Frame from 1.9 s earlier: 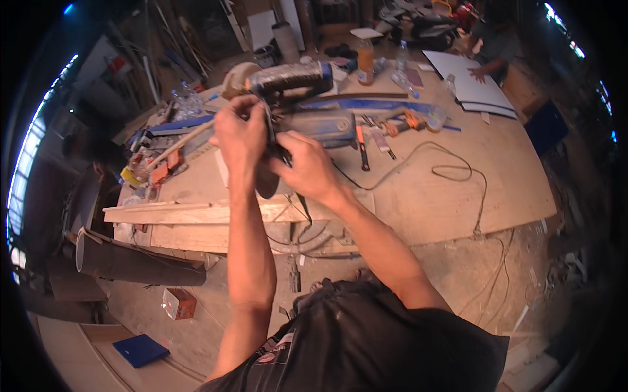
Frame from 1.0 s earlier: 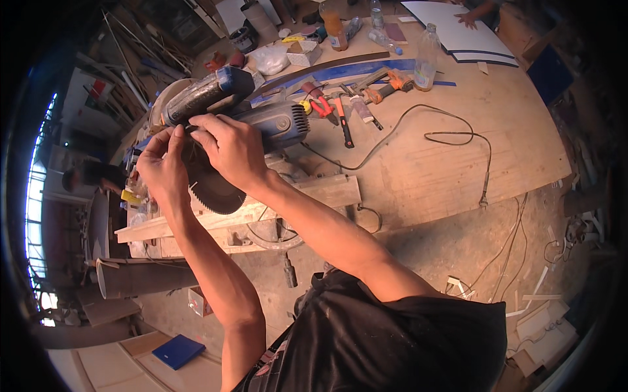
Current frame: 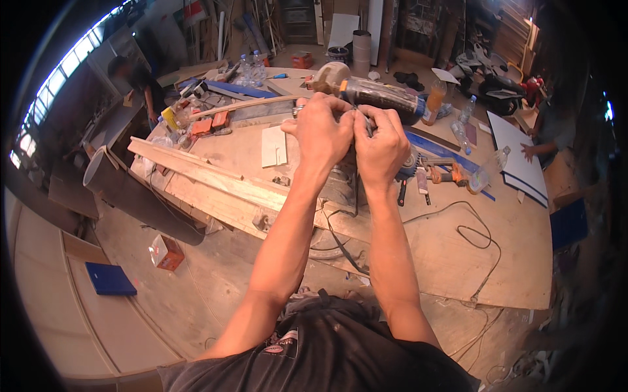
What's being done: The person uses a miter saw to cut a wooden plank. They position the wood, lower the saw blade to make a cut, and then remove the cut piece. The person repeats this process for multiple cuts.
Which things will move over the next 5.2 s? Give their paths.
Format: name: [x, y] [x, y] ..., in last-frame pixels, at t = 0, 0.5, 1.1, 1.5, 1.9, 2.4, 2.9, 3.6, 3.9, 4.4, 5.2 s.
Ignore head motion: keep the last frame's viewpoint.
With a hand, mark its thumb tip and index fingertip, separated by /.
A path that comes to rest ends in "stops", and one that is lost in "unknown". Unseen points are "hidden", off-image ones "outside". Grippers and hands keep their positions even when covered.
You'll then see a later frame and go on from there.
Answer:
black rubber strap: [355, 201] [344, 197] [339, 214] [341, 274] [334, 268] [348, 193] [345, 189] [347, 208] [346, 195] [337, 228] [360, 194]
left hand: [349, 114]/[345, 110] [356, 116]/[353, 112] [360, 115]/[357, 112] [360, 113]/[355, 115] [363, 115]/[357, 115] [347, 116]/[345, 112] [345, 115]/[347, 110] [349, 113]/[350, 107] [352, 113]/[356, 107] [357, 114]/[361, 108] [364, 113]/[364, 105]
right hand: [357, 115]/[362, 111] [362, 108]/[364, 105] [367, 109]/[368, 103] [365, 106]/[365, 100] [365, 109]/[366, 102] [365, 129]/[363, 119] [357, 113]/[357, 115] [356, 114]/[356, 118] [355, 119]/[358, 118] [369, 118]/[374, 113] [376, 109]/[378, 110]

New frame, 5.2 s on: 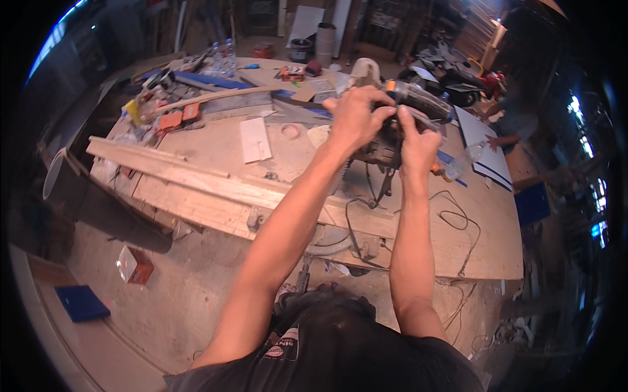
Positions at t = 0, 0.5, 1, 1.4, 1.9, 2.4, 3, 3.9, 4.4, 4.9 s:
black rubber strap: [384, 188] [371, 187] [345, 188] [357, 189] [342, 252] [344, 258] [345, 256] [342, 246] [343, 243] [352, 195]
left hand: [390, 111]/[389, 103] [391, 112]/[388, 106] [380, 113]/[377, 101] [378, 115]/[377, 103] [386, 116]/[384, 109] [386, 115]/[385, 104] [389, 117]/[388, 109] [381, 112]/[388, 108] [380, 109]/[386, 106] [377, 115]/[374, 106]
right hand: [403, 108]/[400, 108] [395, 104]/[396, 101] [395, 114]/[399, 109] [390, 115]/[392, 109] [396, 118]/[395, 105] [399, 108]/[401, 104] [402, 109]/[403, 107] [402, 109]/[404, 107] [395, 111]/[400, 108] [392, 110]/[398, 106]

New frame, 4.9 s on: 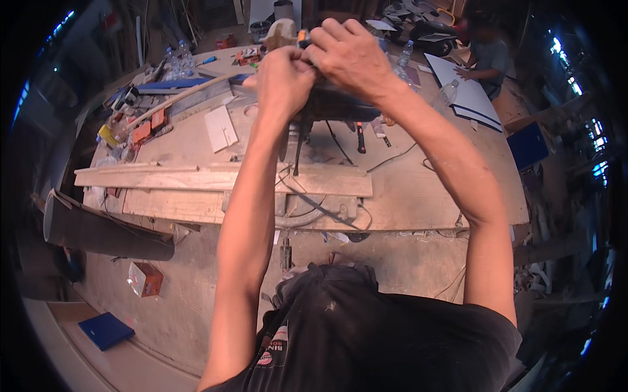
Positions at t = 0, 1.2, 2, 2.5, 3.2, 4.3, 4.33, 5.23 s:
black rubber strap: [298, 157] [356, 133] [375, 144] [382, 148] [375, 144] [388, 141] [389, 136] [328, 190]
yellow utility knife: hidden hidden hidden hidden hidden [364, 33] [364, 33] [323, 46]
left hand: [308, 70]/[305, 62] [311, 64]/[318, 62] [347, 66]/[343, 55] [352, 67]/[346, 56] [325, 62]/[337, 57] [286, 80]/[289, 74] [288, 80]/[288, 74] [250, 124]/[225, 140]
right hand: [317, 60]/[324, 54] [340, 60]/[340, 51] [338, 63]/[340, 59] [338, 61]/[347, 56] [336, 68]/[343, 63] [411, 99]/[407, 99] [407, 96]/[403, 97] [312, 39]/[321, 39]

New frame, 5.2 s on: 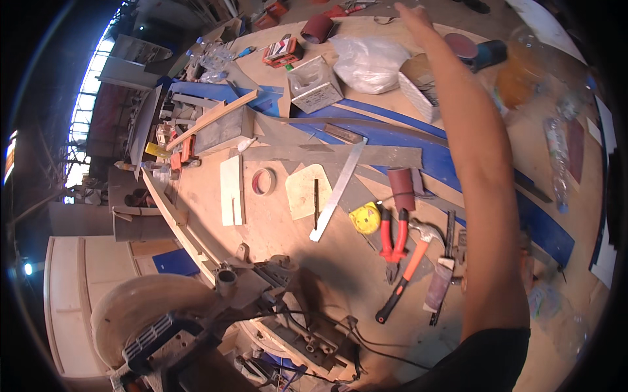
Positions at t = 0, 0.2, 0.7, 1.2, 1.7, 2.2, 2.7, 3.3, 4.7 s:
black rubber strap: [257, 370] [274, 364] [277, 363] [271, 358] outside outside outside outside outside
yellow utility knife: [417, 29] [419, 24] [417, 31] [435, 110] outside outside outside outside outside
left hand: [145, 365]/[145, 351] [148, 370]/[149, 358] [158, 390]/[160, 378] outside/[160, 382] [117, 362]/[122, 349] [130, 370]/[135, 366] [142, 363]/[141, 347] [143, 370]/[141, 354] [144, 376]/[147, 368]
right hand: [401, 6]/[423, 5] [418, 32]/[429, 25] [428, 35]/[430, 31] outside [412, 355]/[432, 323] outside outside outside outside

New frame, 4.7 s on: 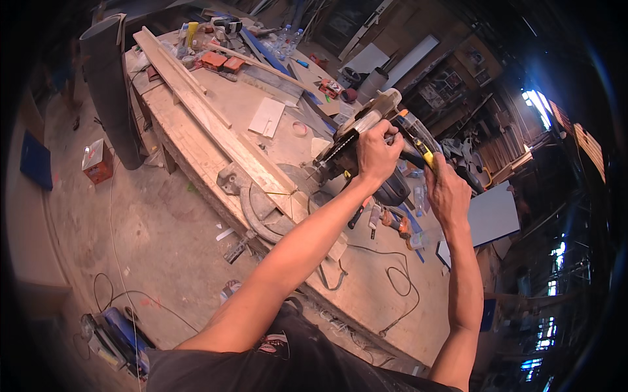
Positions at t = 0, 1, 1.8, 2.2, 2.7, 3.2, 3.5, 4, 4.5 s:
black rubber strap: [323, 276] [330, 266] [381, 295] [398, 280] [416, 391] [424, 333] [425, 303] [419, 286] [405, 296]
yellow utility knife: [425, 154] [415, 147] [379, 285] [375, 334] outside [456, 325] [441, 288] [395, 251] [432, 231]
black power cord: [400, 255] [400, 255] [400, 255] [400, 255] [400, 255] [400, 255] [400, 255] [400, 255] [396, 222]
left hand: [400, 134]/[394, 133] [395, 134]/[389, 136] [381, 298]/[377, 293] [432, 220]/[429, 221] [373, 313]/[370, 301] [260, 305]/[249, 295] [216, 324]/[206, 321] [220, 314]/[211, 310] [211, 339]/[208, 338]
right hand: [426, 167]/[435, 156] [421, 164]/[429, 156] [365, 289]/[355, 285] [370, 336]/[364, 333] outside unknown

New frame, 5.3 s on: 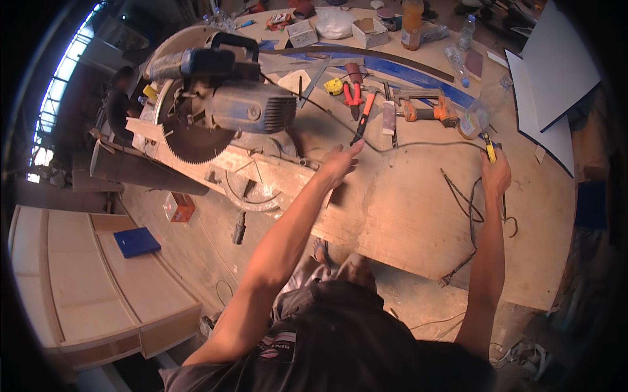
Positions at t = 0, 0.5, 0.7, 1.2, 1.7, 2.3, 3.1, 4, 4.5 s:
black rubber strap: [504, 211] [493, 203] [500, 197] [506, 183] [512, 261] [516, 229] [523, 356] [301, 327] [228, 257]
yellow utility knife: [490, 151] [470, 215] [465, 188] [496, 184] [544, 279] [483, 234] hidden [325, 324] [226, 263]
black power cord: [442, 143] [427, 140] [436, 147] [433, 174] [431, 184] [458, 162] [472, 172] stops
left hand: [359, 141]/[345, 145] [374, 68]/[378, 68] [374, 55]/[379, 52] [402, 115]/[397, 115] [428, 188]/[430, 180] [426, 149]/[424, 143] [433, 188]/[435, 163] [300, 332]/[324, 302] [229, 265]/[243, 254]
right hand: [484, 152]/[493, 152] [463, 217]/[473, 216] [461, 190]/[471, 193] [490, 185]/[498, 182] [531, 265]/[540, 263] [482, 240]/[488, 239] unknown

